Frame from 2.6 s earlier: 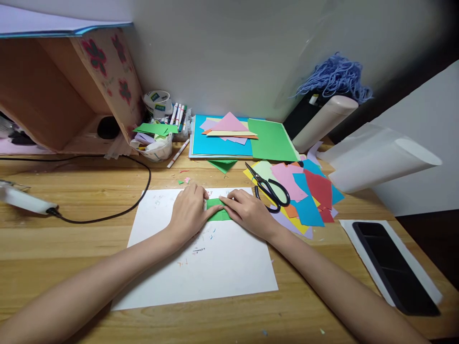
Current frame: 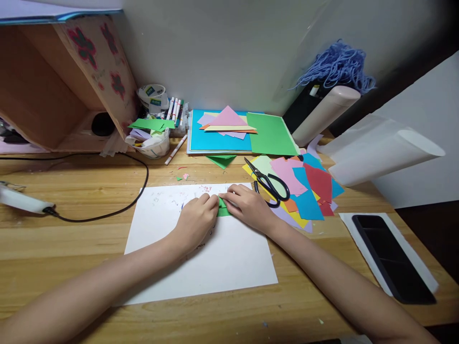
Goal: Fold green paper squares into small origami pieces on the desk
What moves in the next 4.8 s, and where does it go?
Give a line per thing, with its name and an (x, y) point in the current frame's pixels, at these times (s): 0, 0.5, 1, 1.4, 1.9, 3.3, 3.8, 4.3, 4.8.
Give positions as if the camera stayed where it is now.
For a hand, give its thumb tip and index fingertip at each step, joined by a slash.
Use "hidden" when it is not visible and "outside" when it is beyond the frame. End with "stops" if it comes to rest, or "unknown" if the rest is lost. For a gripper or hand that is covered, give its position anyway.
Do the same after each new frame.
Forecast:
left hand: (210, 207)/(213, 211) (211, 213)/(215, 210) (210, 214)/(214, 209) (207, 210)/(210, 213) (209, 212)/(209, 216) (208, 210)/(210, 216) (211, 212)/(213, 213) (212, 219)/(212, 209) (208, 204)/(211, 205)

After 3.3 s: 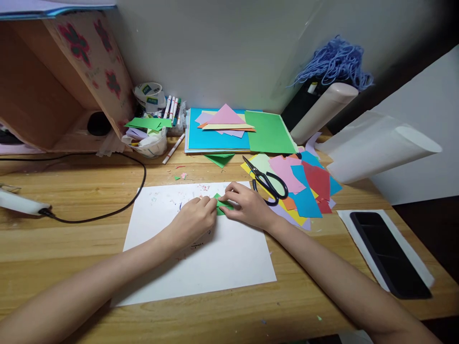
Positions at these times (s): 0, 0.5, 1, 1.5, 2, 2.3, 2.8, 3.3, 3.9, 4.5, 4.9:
small folded green paper: (220, 205) (220, 206) (219, 207) (219, 208) (220, 208) (220, 207) (220, 207) (219, 207) (219, 205) (221, 195) (219, 196)
left hand: (207, 209)/(208, 215) (209, 211)/(212, 212) (210, 218)/(210, 208) (206, 203)/(209, 204) (204, 208)/(210, 208) (203, 209)/(207, 210) (204, 207)/(208, 210) (214, 203)/(201, 210) (212, 204)/(209, 201) (210, 199)/(214, 198) (215, 205)/(213, 206)
right hand: (223, 205)/(222, 203) (222, 204)/(215, 196) (219, 202)/(217, 196) (218, 202)/(217, 195) (219, 203)/(218, 198) (219, 202)/(217, 197) (220, 200)/(216, 196) (221, 200)/(218, 195) (222, 202)/(223, 196) (230, 200)/(225, 204) (226, 204)/(222, 205)

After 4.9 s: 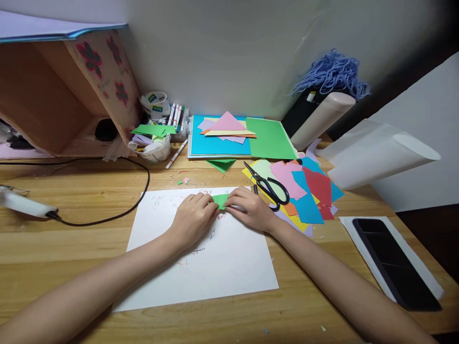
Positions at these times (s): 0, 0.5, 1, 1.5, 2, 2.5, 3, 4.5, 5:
left hand: (217, 209)/(215, 210) (217, 203)/(209, 207) (216, 203)/(209, 206) (216, 202)/(208, 207) (215, 202)/(207, 207) (217, 202)/(220, 198) (216, 203)/(220, 201) (219, 207)/(221, 200) (216, 203)/(216, 207)
right hand: (228, 209)/(224, 210) (226, 200)/(229, 204) (226, 201)/(230, 203) (226, 199)/(230, 202) (226, 199)/(230, 203) (226, 199)/(231, 202) (218, 203)/(232, 205) (228, 205)/(223, 201) (228, 202)/(226, 207)

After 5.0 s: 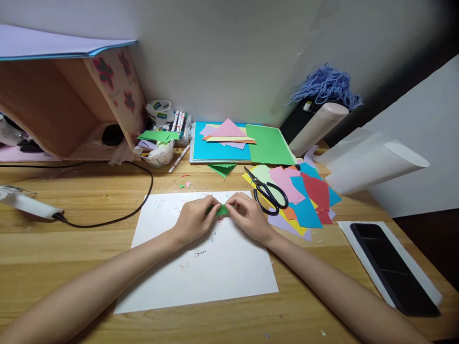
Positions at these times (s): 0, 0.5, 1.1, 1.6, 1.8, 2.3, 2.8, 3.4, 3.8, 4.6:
left hand: (217, 206)/(218, 210) (220, 201)/(220, 208) (223, 205)/(224, 210) (222, 207)/(224, 212) (223, 207)/(223, 214) (224, 212)/(222, 215) stops

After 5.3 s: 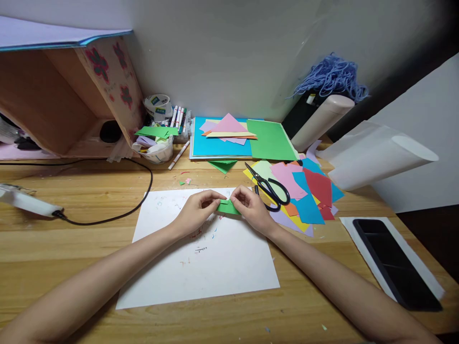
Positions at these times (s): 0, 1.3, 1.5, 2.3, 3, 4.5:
left hand: (220, 203)/(227, 202) (223, 202)/(223, 205) stops

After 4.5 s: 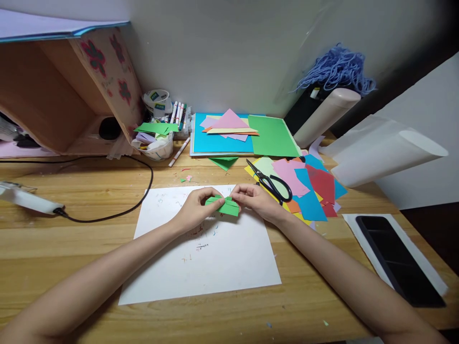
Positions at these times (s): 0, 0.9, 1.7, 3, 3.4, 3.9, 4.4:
right hand: (232, 195)/(232, 201) (231, 210)/(231, 210) (233, 207)/(233, 208) (230, 207)/(232, 209) (228, 211)/(230, 208) (227, 203)/(231, 206) (228, 208)/(232, 209)

